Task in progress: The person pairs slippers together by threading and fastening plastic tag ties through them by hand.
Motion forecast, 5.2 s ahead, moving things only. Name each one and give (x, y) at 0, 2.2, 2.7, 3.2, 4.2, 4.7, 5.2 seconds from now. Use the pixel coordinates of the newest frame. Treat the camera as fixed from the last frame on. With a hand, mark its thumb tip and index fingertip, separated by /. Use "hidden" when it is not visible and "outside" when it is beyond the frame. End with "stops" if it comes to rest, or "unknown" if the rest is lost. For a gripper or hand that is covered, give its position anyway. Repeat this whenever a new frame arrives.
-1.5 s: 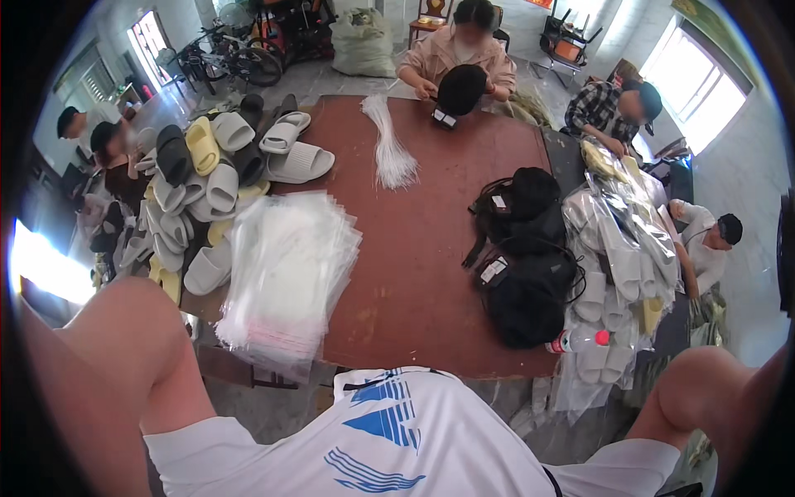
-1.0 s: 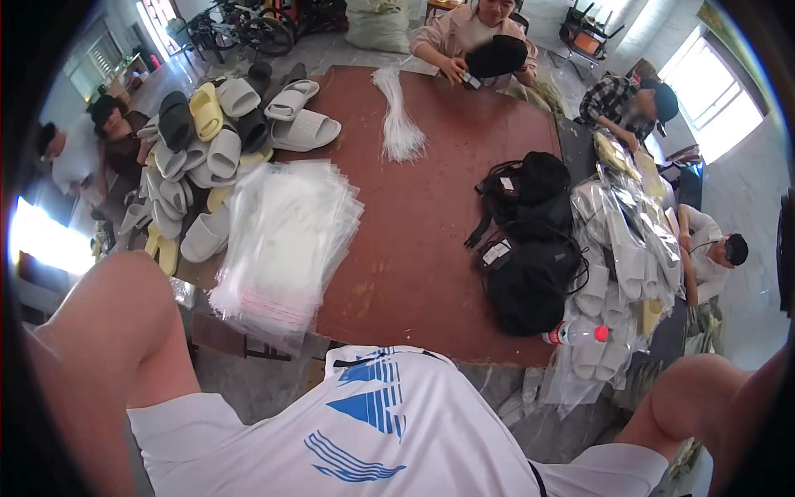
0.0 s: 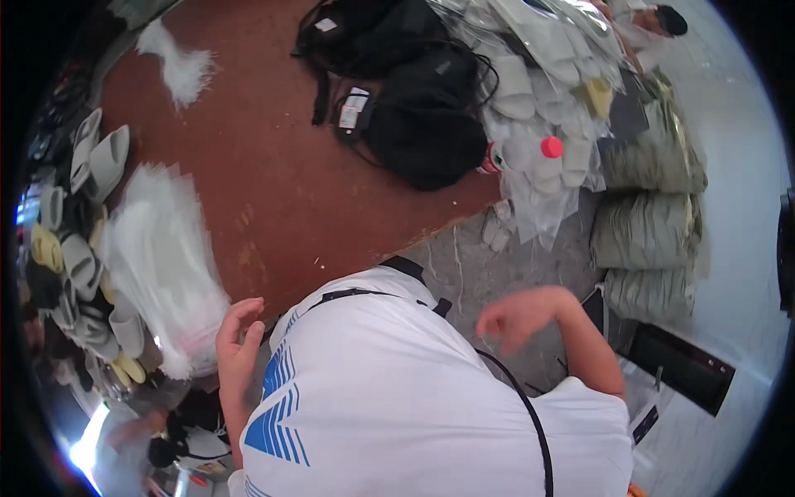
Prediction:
light gray slipper: hidden (119, 264) (119, 264) (119, 264) (208, 308) (252, 249) (245, 230)
light gray slipper: hidden (85, 260) (85, 260) (85, 260) (291, 171) (292, 211) (285, 203)
left hand: (254, 323)/(254, 304) (278, 363)/(283, 351) (215, 330)/(215, 320) (114, 310)/(115, 314) (170, 322)/(170, 299) (178, 213)/(174, 200) (138, 108)/(138, 112)
right hand: (502, 349)/(486, 339) (424, 307)/(429, 309) (353, 228)/(349, 226) (342, 304)/(338, 298) (278, 132)/(278, 132) (261, 158)/(265, 147) (276, 199)/(279, 175)

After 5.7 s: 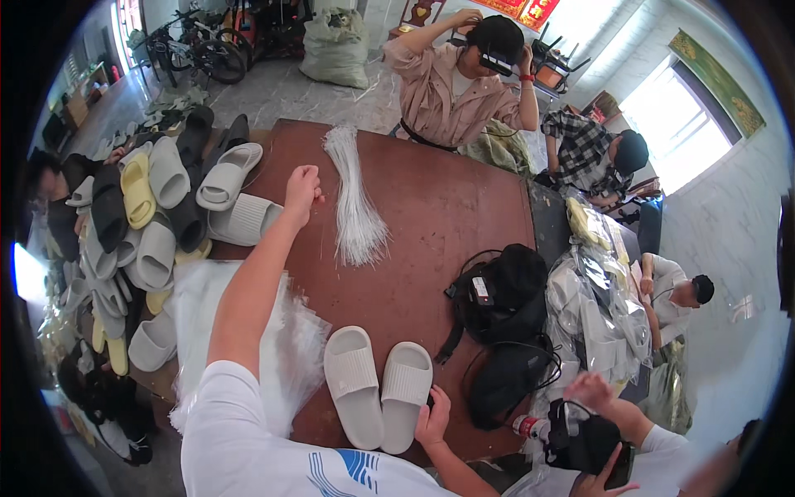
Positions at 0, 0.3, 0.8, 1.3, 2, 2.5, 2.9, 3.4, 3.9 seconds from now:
thin white plastic tag tie: hidden hidden hidden (404, 461) (336, 483) (322, 475) (309, 434) hidden hidden
left hand: (316, 172)/(319, 178) (308, 234)/(302, 233) (296, 338)/(286, 334) (390, 462)/(380, 455) (319, 483)/(318, 476) (301, 472)/(300, 467) (306, 416)/(309, 417) (410, 452)/(407, 448) (385, 383)/(378, 364)
right hand: (423, 405)/(432, 390) (425, 414)/(436, 399) (452, 414)/(469, 398) (427, 468)/(422, 459) (399, 490)/(398, 485) (411, 489)/(411, 485) (434, 482)/(430, 479) (414, 472)/(409, 465) (422, 438)/(414, 437)

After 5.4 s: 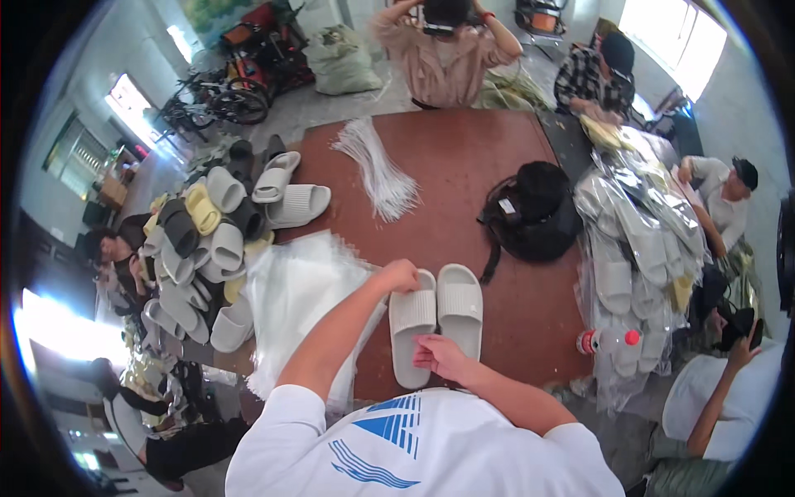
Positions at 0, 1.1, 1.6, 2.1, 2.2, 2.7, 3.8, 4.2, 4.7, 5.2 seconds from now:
light gray slipper: (412, 326) (425, 319) stops
thin white plastic tag tie: hidden hidden hidden (439, 341) (441, 340) (448, 353) (457, 347) (455, 346) (447, 352) (444, 358)
left hand: (417, 286)/(410, 287) (443, 294)/(425, 302) (442, 292)/(430, 291) (435, 334)/(436, 336) (439, 331)/(441, 333) (443, 339)/(444, 338) (450, 339)/(450, 339) (449, 339)/(450, 339) (442, 348)/(444, 348) (440, 351)/(442, 351)
right hand: (421, 339)/(415, 341) (433, 324)/(441, 333) (437, 320)/(432, 325) (442, 337)/(440, 339) (443, 340)/(442, 339) (460, 357)/(447, 354) (460, 347)/(460, 350) (461, 346)/(456, 346) (451, 355)/(449, 353) (447, 357)/(449, 359)

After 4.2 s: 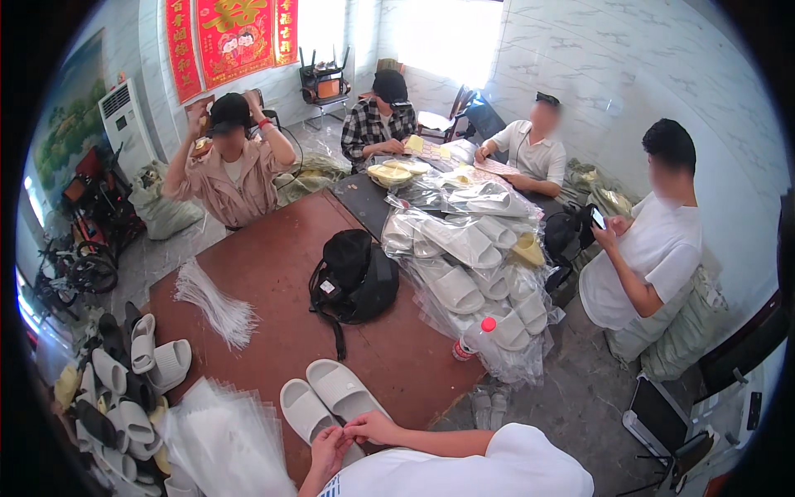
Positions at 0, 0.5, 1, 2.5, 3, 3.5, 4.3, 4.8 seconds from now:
yellow slipper: hidden hidden hidden hidden hidden outside (270, 439) (269, 428)
yellow slipper: hidden hidden hidden hidden hidden outside (284, 441) (285, 433)
thin white plastic tag tie: (344, 431) (341, 439) (344, 444) (361, 460) (347, 449) hidden hidden hidden
left hand: (336, 429)/(338, 428) (335, 438)/(337, 438) (336, 441)/(339, 440) (357, 459)/(364, 460) (344, 450)/(348, 451) (337, 470)/(341, 472) (299, 474)/(257, 461) (301, 464)/(267, 448)
right hand: (346, 430)/(345, 431) (344, 440)/(344, 439) (345, 443)/(349, 443) (361, 461)/(361, 460) (348, 447)/(351, 447) (354, 450)/(357, 451) (344, 436)/(347, 435) (327, 422)/(337, 414)

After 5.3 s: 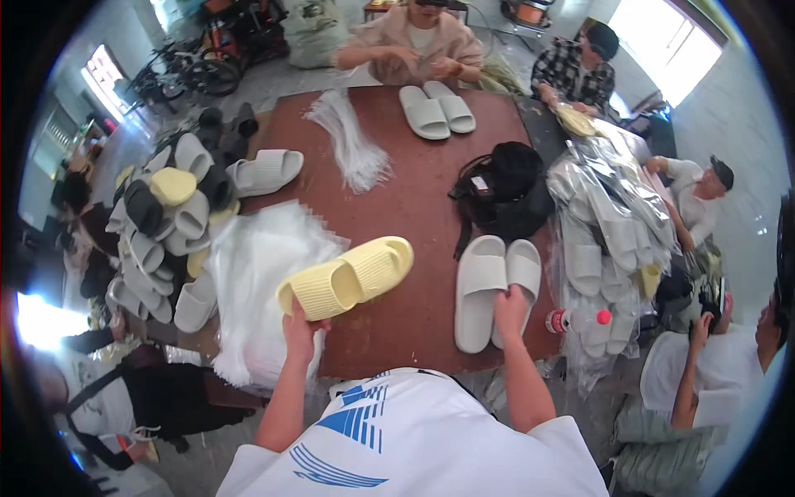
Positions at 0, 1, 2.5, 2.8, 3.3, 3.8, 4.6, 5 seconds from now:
light gray slipper: (478, 293) (481, 276) stops
yellow slipper: (323, 288) (333, 305) (376, 312) stops
yellow slipper: (375, 266) (427, 285) (422, 298) stops
left hand: (294, 297)/(314, 297) (286, 306)/(299, 301) (198, 350)/(194, 348) (143, 329)/(140, 325) (45, 345)/(52, 335) (407, 360)/(407, 356) (375, 289)/(372, 279) (379, 272)/(381, 262)
right hand: (501, 290)/(505, 291) (477, 285)/(468, 278) (444, 287)/(443, 283) (445, 290)/(445, 287) (380, 339)/(381, 350) (412, 299)/(395, 297) (452, 377)/(458, 383) (452, 355)/(455, 358)

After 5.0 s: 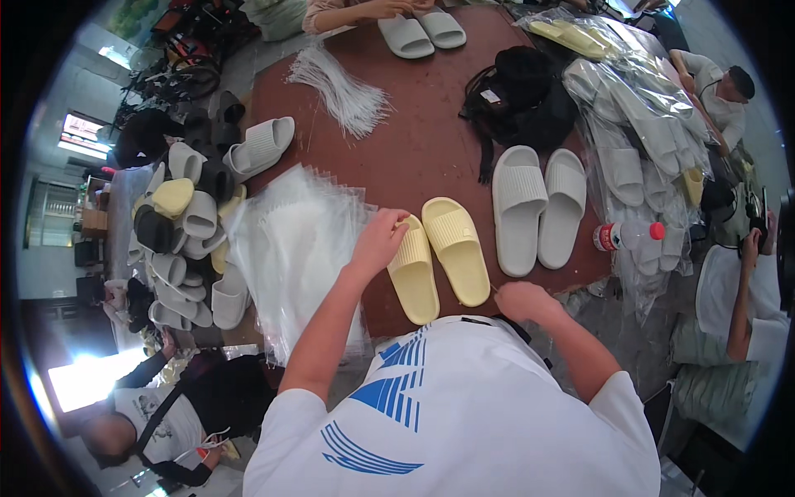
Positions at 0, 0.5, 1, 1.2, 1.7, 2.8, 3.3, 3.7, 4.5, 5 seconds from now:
thin white plastic tag tie: hidden hidden (405, 201) (418, 230) hidden hidden (449, 289) (456, 290) stops
left hand: (404, 227)/(405, 215) (428, 217)/(441, 214) (392, 187)/(393, 187) (399, 207)/(399, 208) (408, 220)/(404, 219) (426, 282)/(432, 288) (439, 290)/(442, 287) (447, 288)/(446, 286) (448, 286)/(447, 287) (449, 279)/(452, 283)
right hand: (501, 304)/(505, 307) (452, 263)/(459, 269) (464, 255)/(465, 262) (449, 271)/(444, 284) (415, 275)/(415, 273) (432, 295)/(429, 304) (454, 273)/(467, 300) (456, 259)/(462, 289) (458, 258)/(459, 287) (459, 253)/(457, 283)

